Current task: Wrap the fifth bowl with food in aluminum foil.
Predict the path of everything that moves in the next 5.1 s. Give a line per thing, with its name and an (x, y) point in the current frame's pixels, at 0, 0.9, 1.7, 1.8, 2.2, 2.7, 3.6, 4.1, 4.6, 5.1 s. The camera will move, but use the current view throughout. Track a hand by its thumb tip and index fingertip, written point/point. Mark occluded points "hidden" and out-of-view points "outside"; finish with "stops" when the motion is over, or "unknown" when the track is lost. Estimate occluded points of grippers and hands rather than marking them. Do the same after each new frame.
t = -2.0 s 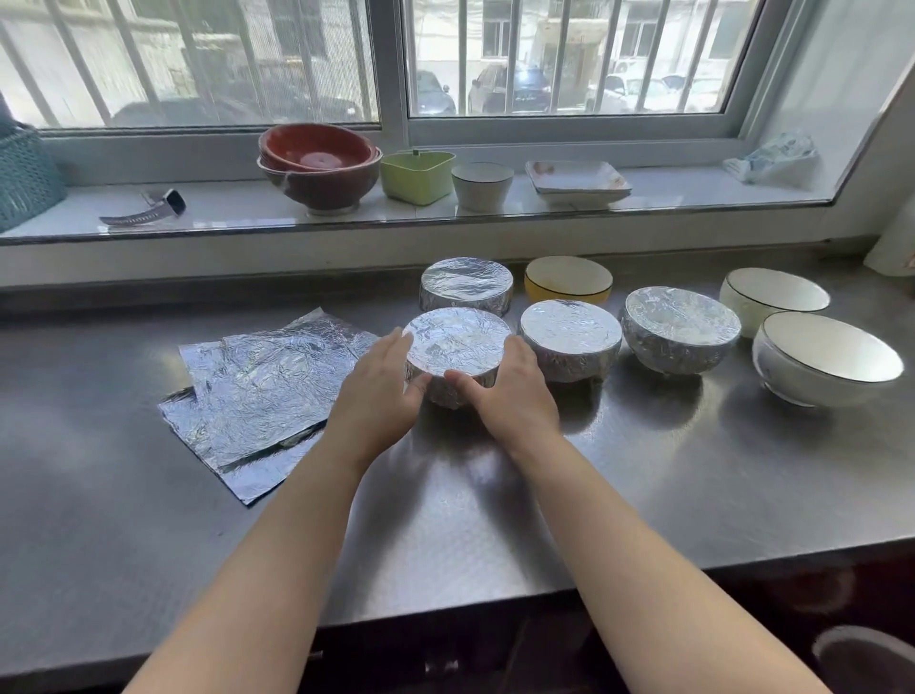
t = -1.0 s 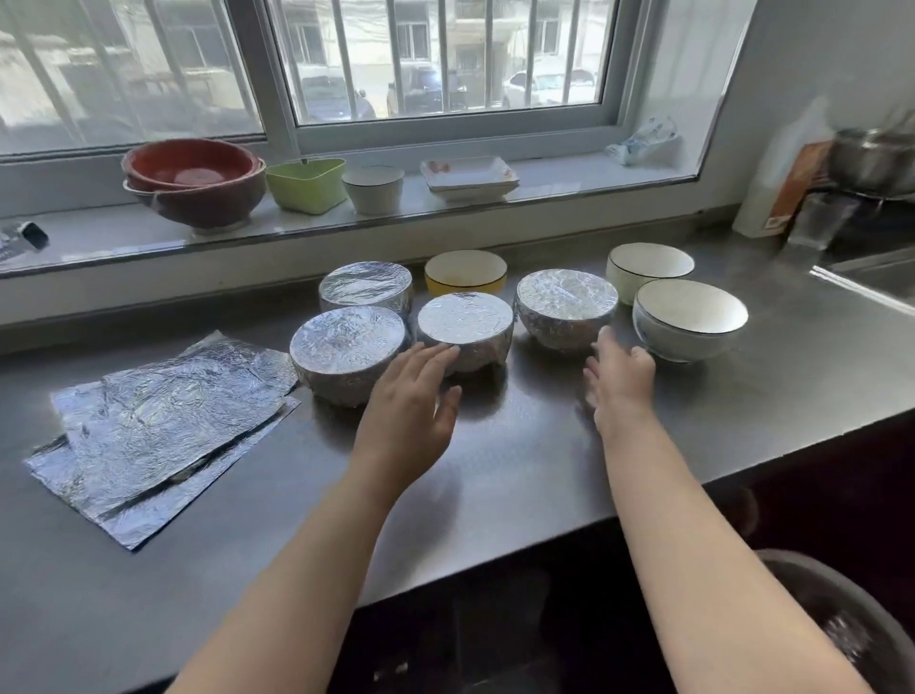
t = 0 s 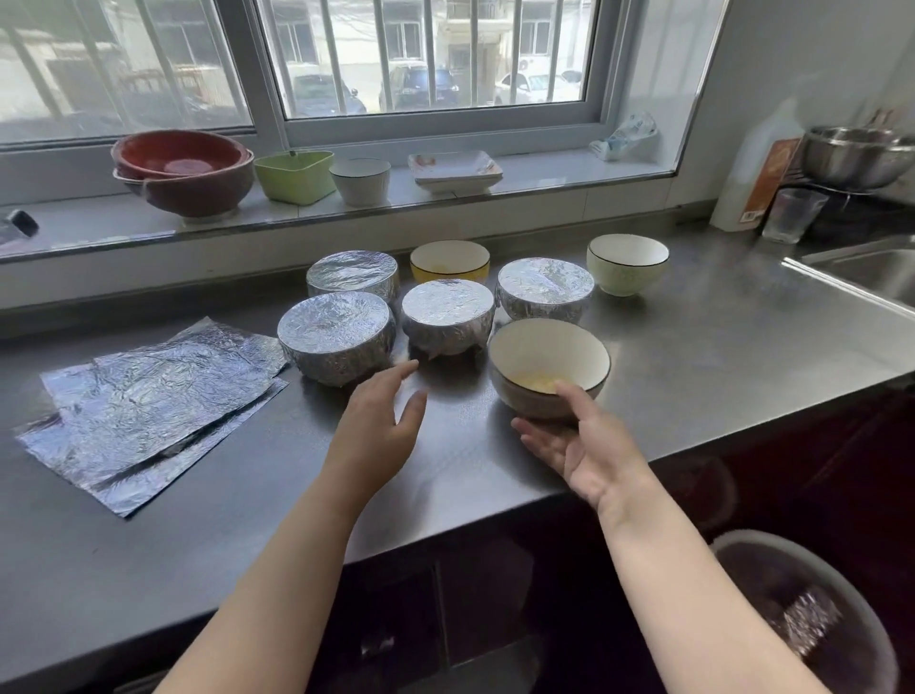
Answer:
white dark-rimmed bowl with food: (549, 369) (344, 438) (340, 440) (340, 440) (340, 440) (340, 440) (340, 440) hidden hidden hidden
aluminum foil sheet: (157, 398) (157, 398) (157, 398) (153, 387) (146, 390) (148, 393) (312, 404) (330, 425) stops
left hand: (419, 395)/(416, 360) (265, 420)/(282, 389) (197, 429)/(188, 396) (194, 422)/(189, 400) (183, 418)/(192, 428) (194, 427)/(186, 396) (313, 468)/(348, 435) (340, 399)/(340, 355) (339, 414)/(341, 370) (360, 439)/(332, 374)
right hand: (547, 383)/(536, 390) (381, 421)/(411, 382) (393, 408)/(395, 376) (394, 407)/(396, 375) (391, 404)/(394, 376) (389, 404)/(395, 377) (427, 357)/(418, 373) (406, 413)/(404, 381) (296, 404)/(322, 339) (320, 483)/(338, 370)

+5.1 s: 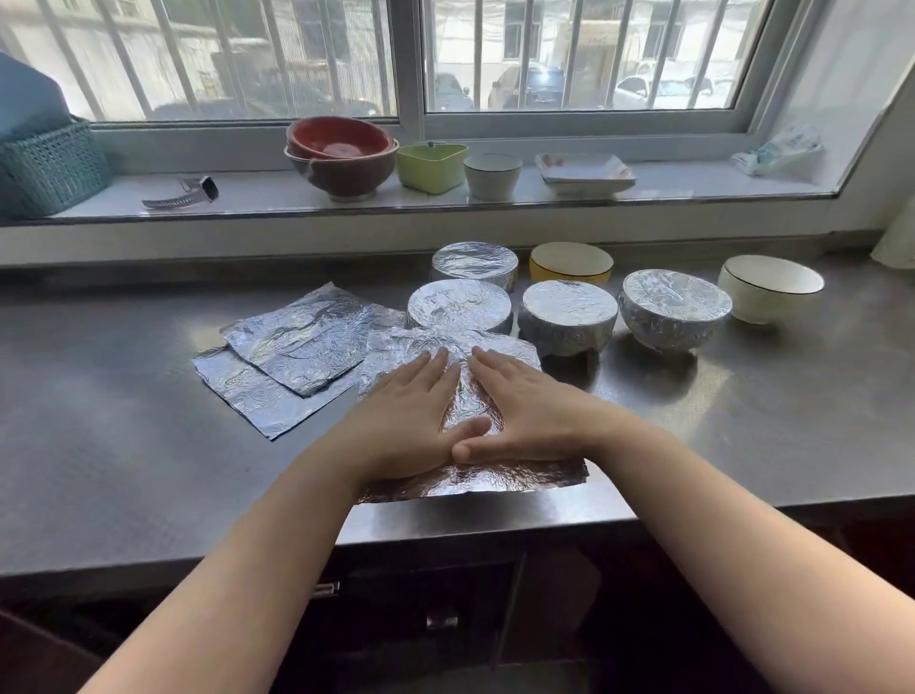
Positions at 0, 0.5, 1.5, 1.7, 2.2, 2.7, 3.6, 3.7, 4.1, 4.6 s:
left hand: (488, 420)/(460, 355) (482, 432)/(463, 361) (467, 502)/(454, 365) (470, 500)/(456, 364) (466, 501)/(418, 363) (459, 502)/(404, 360) (444, 330)/(452, 314) (488, 343)/(496, 338) (460, 363)/(482, 365) (415, 327)/(413, 330)
right hand: (451, 453)/(467, 352) (456, 467)/(469, 352) (470, 485)/(466, 360) (472, 488)/(464, 357) (468, 486)/(471, 366) (473, 495)/(494, 353) (480, 494)/(514, 369) (486, 492)/(513, 371) (470, 491)/(510, 362) (462, 493)/(516, 361)

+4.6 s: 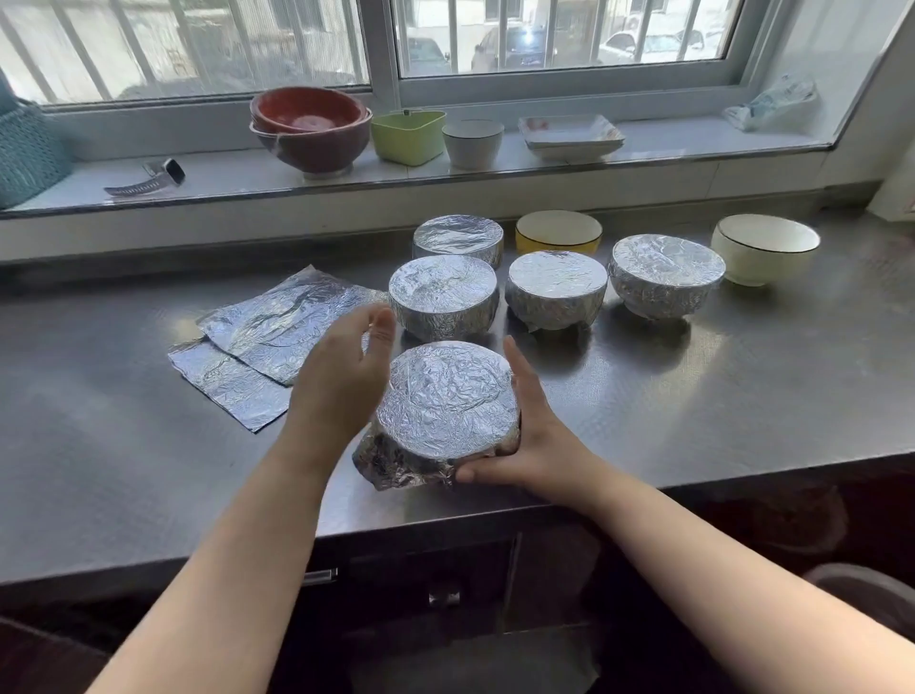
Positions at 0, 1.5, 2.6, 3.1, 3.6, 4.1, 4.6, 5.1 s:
aluminum foil sheet: (446, 401) (459, 413) (461, 415) (460, 414) (464, 415) (457, 414) (468, 410) (468, 410)
left hand: (392, 308)/(393, 311) (479, 409)/(480, 352) (487, 414)/(485, 356) (488, 415)/(487, 357) (487, 417)/(484, 357) (486, 417)/(485, 358) (493, 413)/(484, 352) (494, 409)/(480, 348)
right hand: (449, 478)/(502, 338) (516, 368)/(489, 342) (506, 375)/(485, 377) (505, 377)/(510, 413) (526, 358)/(519, 387) (484, 372)/(492, 343) (531, 368)/(530, 392) (519, 405)/(502, 392)

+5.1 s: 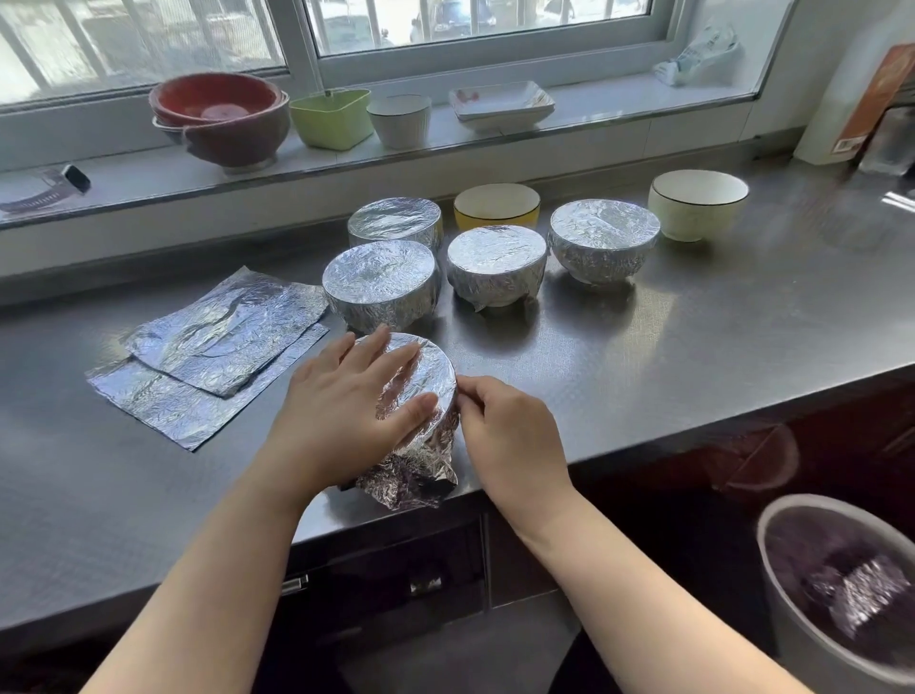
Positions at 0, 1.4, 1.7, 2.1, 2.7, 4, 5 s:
left hand: (432, 396)/(417, 334) (425, 389)/(413, 334) (430, 387)/(411, 333) (428, 357)/(396, 331) (419, 356)/(422, 319) (414, 356)/(419, 321) (409, 349)/(406, 319)
right hand: (460, 388)/(444, 377) (406, 368)/(439, 333) (413, 354)/(427, 348) (480, 337)/(461, 327) (441, 358)/(454, 316) (485, 330)/(477, 313) (473, 402)/(464, 375)

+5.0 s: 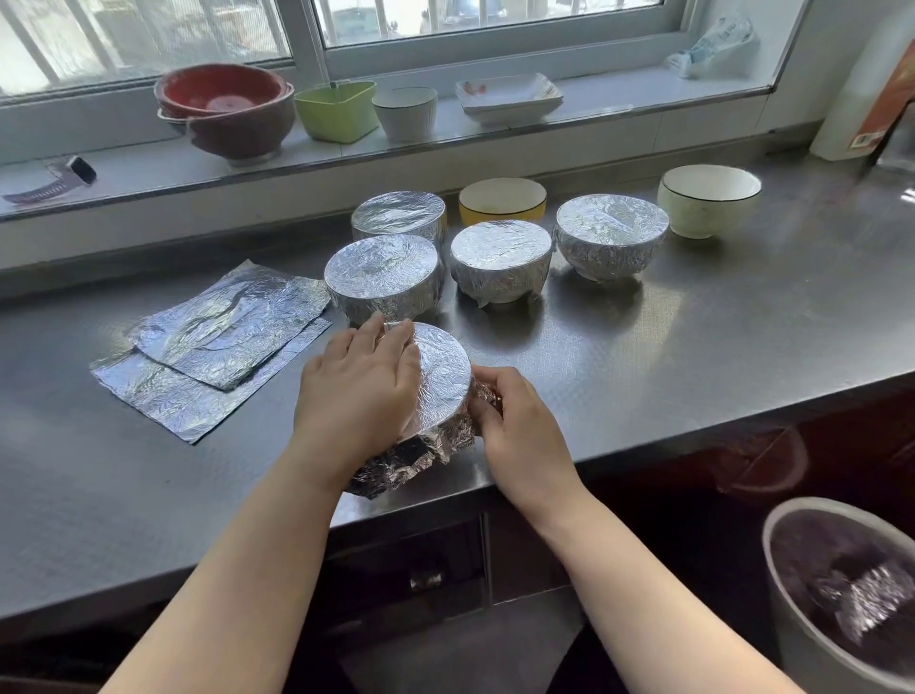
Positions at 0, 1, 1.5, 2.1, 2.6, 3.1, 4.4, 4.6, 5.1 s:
white dark-rimmed bowl with food: (403, 396) (403, 397) (404, 396) (404, 396) (403, 395) (404, 395) (430, 391) stops
aluminum foil sheet: (426, 393) (428, 393) (431, 390) (421, 383) (429, 390) (430, 389) (445, 387) stops
left hand: (409, 345)/(407, 315) (414, 347)/(407, 312) (413, 344)/(401, 310) (414, 343)/(401, 313) (416, 342)/(402, 312) (418, 345)/(406, 313) (439, 326)/(420, 290) (438, 337)/(424, 305) (436, 335)/(427, 307)
right hand: (473, 399)/(465, 372) (473, 393)/(478, 389) (489, 383)/(483, 357) (426, 363)/(469, 337) (474, 353)/(429, 393) (456, 359)/(464, 333) (505, 342)/(491, 329) (493, 351)/(483, 345) (490, 350)/(485, 364)

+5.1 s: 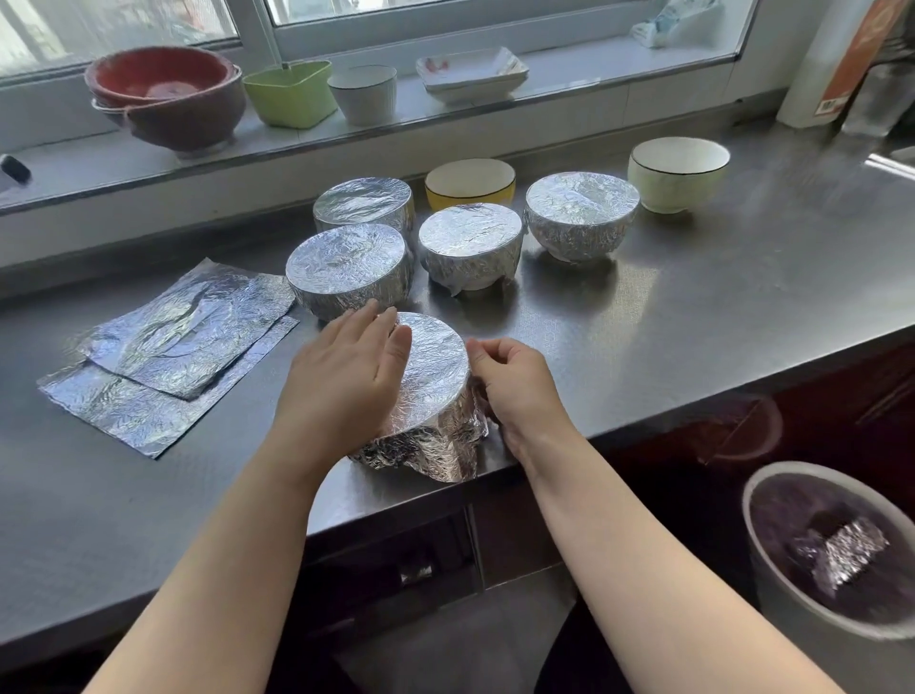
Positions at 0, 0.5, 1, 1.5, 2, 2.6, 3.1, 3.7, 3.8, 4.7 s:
left hand: (403, 330)/(394, 299) (405, 331)/(392, 302) (405, 332)/(392, 304) (403, 332)/(391, 302) (399, 328)/(390, 303) (398, 328)/(382, 305) (433, 321)/(360, 306) (450, 358)/(421, 294) (450, 367)/(423, 299) (458, 377)/(423, 299)
right hand: (463, 340)/(459, 356) (457, 346)/(456, 345) (499, 350)/(478, 333) (449, 304)/(443, 300) (470, 360)/(461, 349) (470, 385)/(465, 370) (480, 348)/(468, 324) (469, 359)/(454, 330) (465, 358)/(449, 326) (462, 347)/(460, 362)

